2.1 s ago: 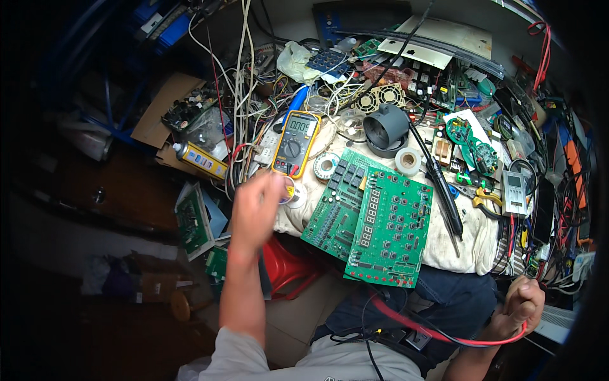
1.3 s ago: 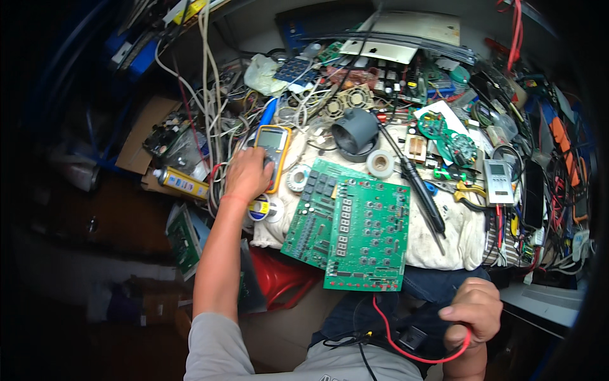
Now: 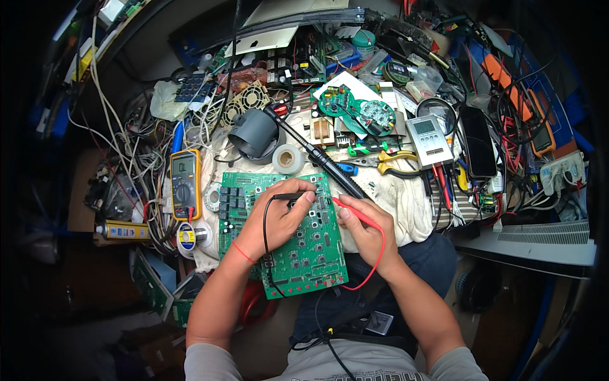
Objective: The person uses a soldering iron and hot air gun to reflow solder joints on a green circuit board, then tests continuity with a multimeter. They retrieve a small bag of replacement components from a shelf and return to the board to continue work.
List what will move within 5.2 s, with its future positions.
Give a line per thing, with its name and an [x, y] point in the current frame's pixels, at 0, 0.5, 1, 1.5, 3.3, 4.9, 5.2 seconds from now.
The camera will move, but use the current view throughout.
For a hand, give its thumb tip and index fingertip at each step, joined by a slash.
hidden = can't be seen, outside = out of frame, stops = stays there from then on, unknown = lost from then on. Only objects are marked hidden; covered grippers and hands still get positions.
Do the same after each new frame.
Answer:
red multimeter probe: [350, 210] [349, 218] [345, 227] [346, 228] [350, 225] hidden [351, 226]
black multimeter probe: [292, 196] [296, 194] [299, 192] [298, 192] [310, 190] stops
left hand: [311, 195]/[312, 190] [315, 192]/[314, 190] [317, 191]/[315, 190] [318, 192]/[316, 190] [325, 191]/[322, 190] stops

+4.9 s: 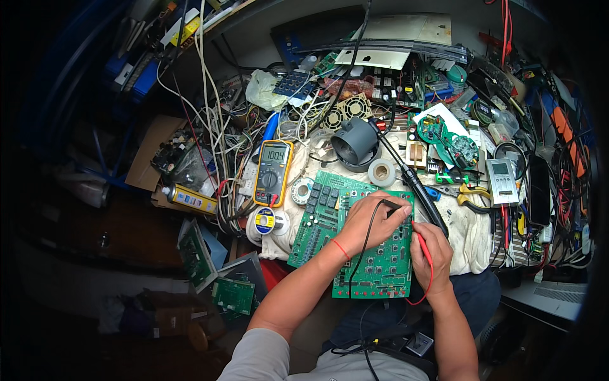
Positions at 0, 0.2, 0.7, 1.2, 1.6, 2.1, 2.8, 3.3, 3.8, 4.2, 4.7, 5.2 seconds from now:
red multimeter probe: hidden [422, 246] [423, 246] [440, 241] [430, 235] [428, 219] [471, 210] [478, 204] [452, 261] [395, 330] [325, 317] [232, 189]
black multimeter probe: [394, 205] [394, 205] [393, 205] [267, 187] [256, 189] [263, 188] [264, 188] [262, 187] [264, 187] [205, 249] [316, 306] [225, 192]
left hand: [407, 209]/[402, 209] [407, 210]/[402, 209] [407, 209]/[402, 208] [280, 170]/[285, 157] [261, 178]/[260, 173] [267, 180]/[265, 174] [266, 179]/[266, 173] [264, 178]/[264, 170] [257, 185]/[261, 165] [216, 250]/[201, 229] [316, 318]/[324, 303] [231, 203]/[226, 201]

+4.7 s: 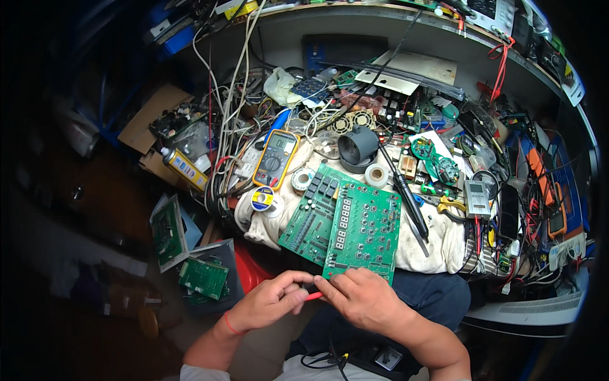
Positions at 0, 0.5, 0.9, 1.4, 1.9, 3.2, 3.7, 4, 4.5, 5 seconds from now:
red multimeter probe: [314, 296] [240, 161] [302, 133] [292, 172] [286, 174] [284, 181] stops
black multimeter probe: [304, 286] [232, 162] [298, 134] [282, 171] [279, 177] [280, 182] stops
left hand: [305, 296]/[311, 285] [236, 173]/[230, 172] [298, 139]/[293, 131] [286, 175]/[284, 157] [287, 184]/[284, 169] [294, 352]/[318, 340] [296, 353]/[324, 342] [300, 352]/[326, 342] [296, 354]/[327, 343] [292, 355]/[324, 344]
right hand: [332, 299]/[319, 276] [451, 258]/[456, 246] [464, 283]/[466, 277] [458, 281]/[461, 274] [457, 282]/[460, 275] [450, 315]/[428, 309] [453, 319]/[432, 314] [452, 319]/[433, 315] [452, 319]/[434, 314] [452, 324]/[434, 314]

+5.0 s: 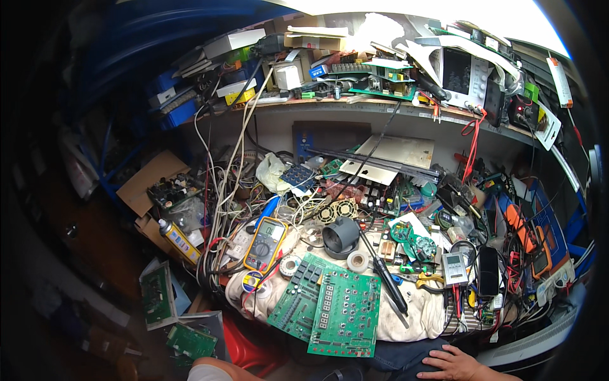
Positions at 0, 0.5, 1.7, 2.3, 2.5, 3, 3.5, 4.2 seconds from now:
right hand: [442, 379]/[421, 374] [442, 379]/[420, 373] [437, 374]/[415, 376] [436, 374]/[414, 376] [436, 375]/[415, 376] [440, 379]/[419, 380] outside/[421, 377] outside

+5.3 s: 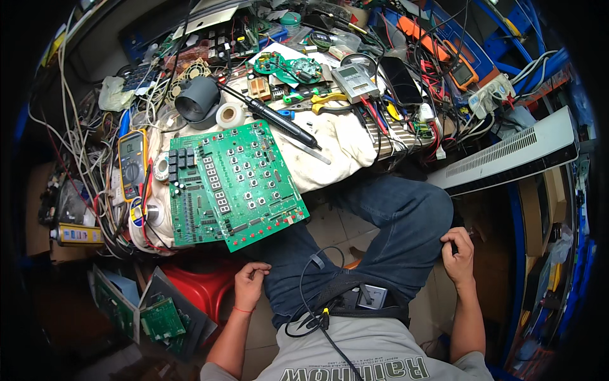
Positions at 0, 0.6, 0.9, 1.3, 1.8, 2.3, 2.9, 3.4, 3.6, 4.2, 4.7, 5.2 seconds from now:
left hand: [261, 269]/[267, 267] [257, 268]/[261, 268] [273, 256]/[277, 251] [307, 225]/[311, 221] [344, 226]/[346, 223] [357, 231]/[358, 228] [373, 227]/[373, 225] [389, 223]/[388, 222] [394, 222]/[392, 220] [396, 217]/[394, 216] [395, 220]/[393, 219] [392, 224]/[390, 221]
right hand: [450, 242]/[446, 240] [411, 239]/[410, 231] [383, 232]/[392, 217] [386, 232]/[402, 221] [397, 250]/[419, 243] [395, 249]/[419, 239] [415, 273]/[431, 270] [418, 285]/[425, 286] [421, 281]/[425, 283] [427, 280]/[425, 282] [487, 276]/[487, 275] unknown

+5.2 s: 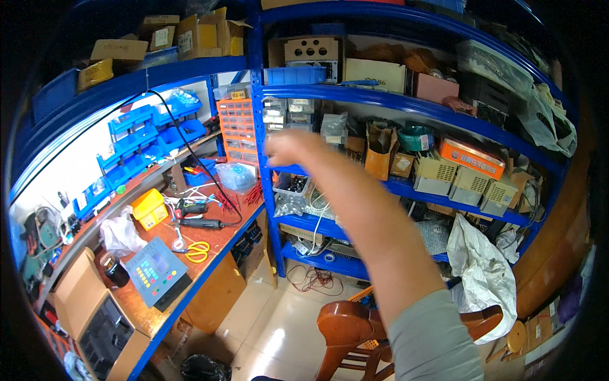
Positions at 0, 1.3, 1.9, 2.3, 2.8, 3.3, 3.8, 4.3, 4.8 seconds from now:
right hand: [274, 163]/[274, 158] [357, 170]/[355, 163] [347, 152]/[350, 139] [342, 147]/[340, 133] [338, 138]/[344, 131] [340, 137]/[344, 129] [341, 138]/[345, 128] [336, 145]/[346, 129] [334, 151]/[346, 131]

